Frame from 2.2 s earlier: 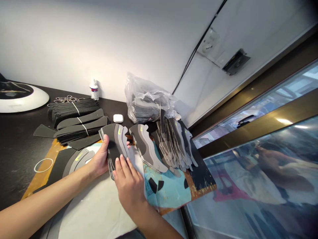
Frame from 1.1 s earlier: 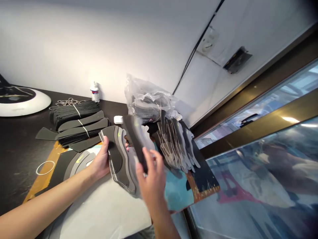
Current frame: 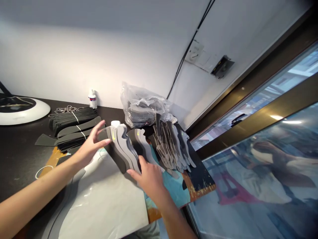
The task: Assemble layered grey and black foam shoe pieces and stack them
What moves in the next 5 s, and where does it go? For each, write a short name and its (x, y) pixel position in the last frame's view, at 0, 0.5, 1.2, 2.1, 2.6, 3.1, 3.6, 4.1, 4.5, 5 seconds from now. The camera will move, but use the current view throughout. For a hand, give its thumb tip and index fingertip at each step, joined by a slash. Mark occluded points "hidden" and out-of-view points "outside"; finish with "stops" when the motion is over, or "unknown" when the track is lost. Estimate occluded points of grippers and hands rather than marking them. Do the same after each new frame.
stack of grey and black foam shoe pieces: (122, 149) (122, 159) (127, 163) (144, 148) (146, 152) (146, 152) (145, 149) stops
stack of grey and black foam shoe pieces: hidden hidden hidden hidden hidden hidden hidden (180, 140) (179, 136) (132, 133)
left hand: (112, 141)/(112, 130) (119, 139)/(117, 132) (127, 136)/(122, 137) (149, 132)/(147, 127) (157, 144)/(157, 143) (156, 149)/(158, 148) (151, 149)/(153, 144) (147, 151)/(158, 139) (131, 143)/(139, 139) (107, 141)/(128, 129)
right hand: (128, 172)/(135, 162) (129, 181)/(137, 160) (131, 186)/(140, 162) (147, 166)/(155, 150) (148, 168)/(154, 152) (146, 167)/(154, 152) (144, 167)/(154, 150) (172, 149)/(180, 143) (181, 149)/(181, 144) (149, 167)/(143, 148)

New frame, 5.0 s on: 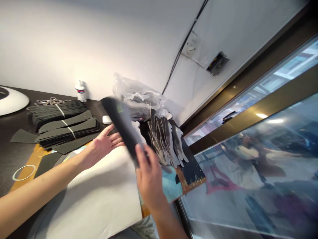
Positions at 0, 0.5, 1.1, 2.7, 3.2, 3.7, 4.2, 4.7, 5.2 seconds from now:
stack of grey and black foam shoe pieces: (125, 129) (97, 155) (102, 159) (91, 149) (97, 156) (95, 149) (94, 149) (95, 151) (96, 152)
left hand: (97, 138)/(121, 125) (97, 133)/(105, 133) (90, 133)/(96, 125) unknown
right hand: (143, 164)/(137, 145) (109, 185)/(113, 159) (164, 139)/(176, 135) (88, 185)/(108, 156) (94, 191)/(112, 163) (99, 182)/(111, 154) (116, 186)/(114, 167) (100, 188)/(110, 163) (91, 194)/(116, 155)

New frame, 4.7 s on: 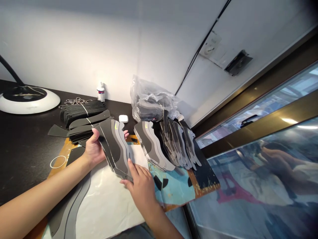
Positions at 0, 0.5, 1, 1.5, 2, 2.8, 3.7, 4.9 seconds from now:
stack of grey and black foam shoe pieces: (114, 147) (116, 148) (114, 148) (116, 152) (121, 163) (121, 160) stops
left hand: (93, 126)/(120, 126) (106, 131)/(122, 130) (95, 130)/(114, 120) (110, 132)/(117, 124) (112, 130)/(116, 127) (116, 133)/(118, 127) (118, 132)/(117, 129) (112, 129)/(118, 129)
right hand: (118, 182)/(127, 160) (111, 186)/(133, 152) (114, 179)/(125, 150) (108, 186)/(123, 151) (114, 154)/(120, 148) (122, 150)/(123, 140) (114, 154)/(114, 149) (115, 157)/(116, 153)

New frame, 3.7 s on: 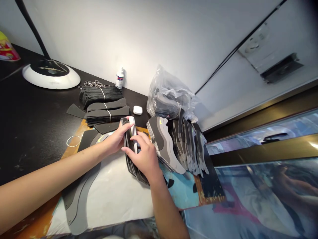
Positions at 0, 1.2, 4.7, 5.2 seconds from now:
right hand: (128, 145)/(128, 140) (129, 148)/(130, 143) (199, 156)/(203, 152) (199, 156)/(202, 152)

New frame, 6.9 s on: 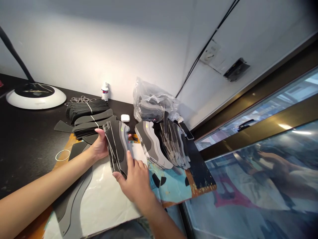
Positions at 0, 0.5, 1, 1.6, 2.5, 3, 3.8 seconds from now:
stack of grey and black foam shoe pieces: (117, 147) (119, 151) (121, 155) (117, 148) (123, 154) stops
left hand: (102, 122)/(127, 131) (119, 137)/(125, 124) (119, 135)/(121, 119) (103, 122)/(108, 103) (121, 138)/(113, 127) (120, 134)/(113, 119) (121, 128)/(116, 119)
right hand: (112, 174)/(128, 151) (113, 172)/(129, 145) (114, 170)/(128, 147) (114, 175)/(119, 160) (143, 173)/(139, 156) (139, 179)/(140, 159) (134, 176)/(136, 159)

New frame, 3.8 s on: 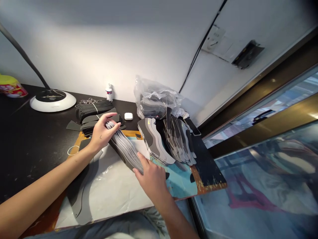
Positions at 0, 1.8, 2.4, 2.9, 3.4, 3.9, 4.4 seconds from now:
stack of grey and black foam shoe pieces: (125, 147) (200, 149) (202, 150) (206, 157) stops
long layered grey and black foam shoe panel: (83, 179) (83, 179) (83, 179) (83, 179) (83, 179) (65, 181) (117, 172)
right hand: (136, 169)/(138, 153) (199, 165)/(211, 151) (197, 151)/(207, 143) (212, 141)/(228, 133) (110, 205)/(102, 202) (114, 203)/(107, 199) (114, 175)/(120, 158)

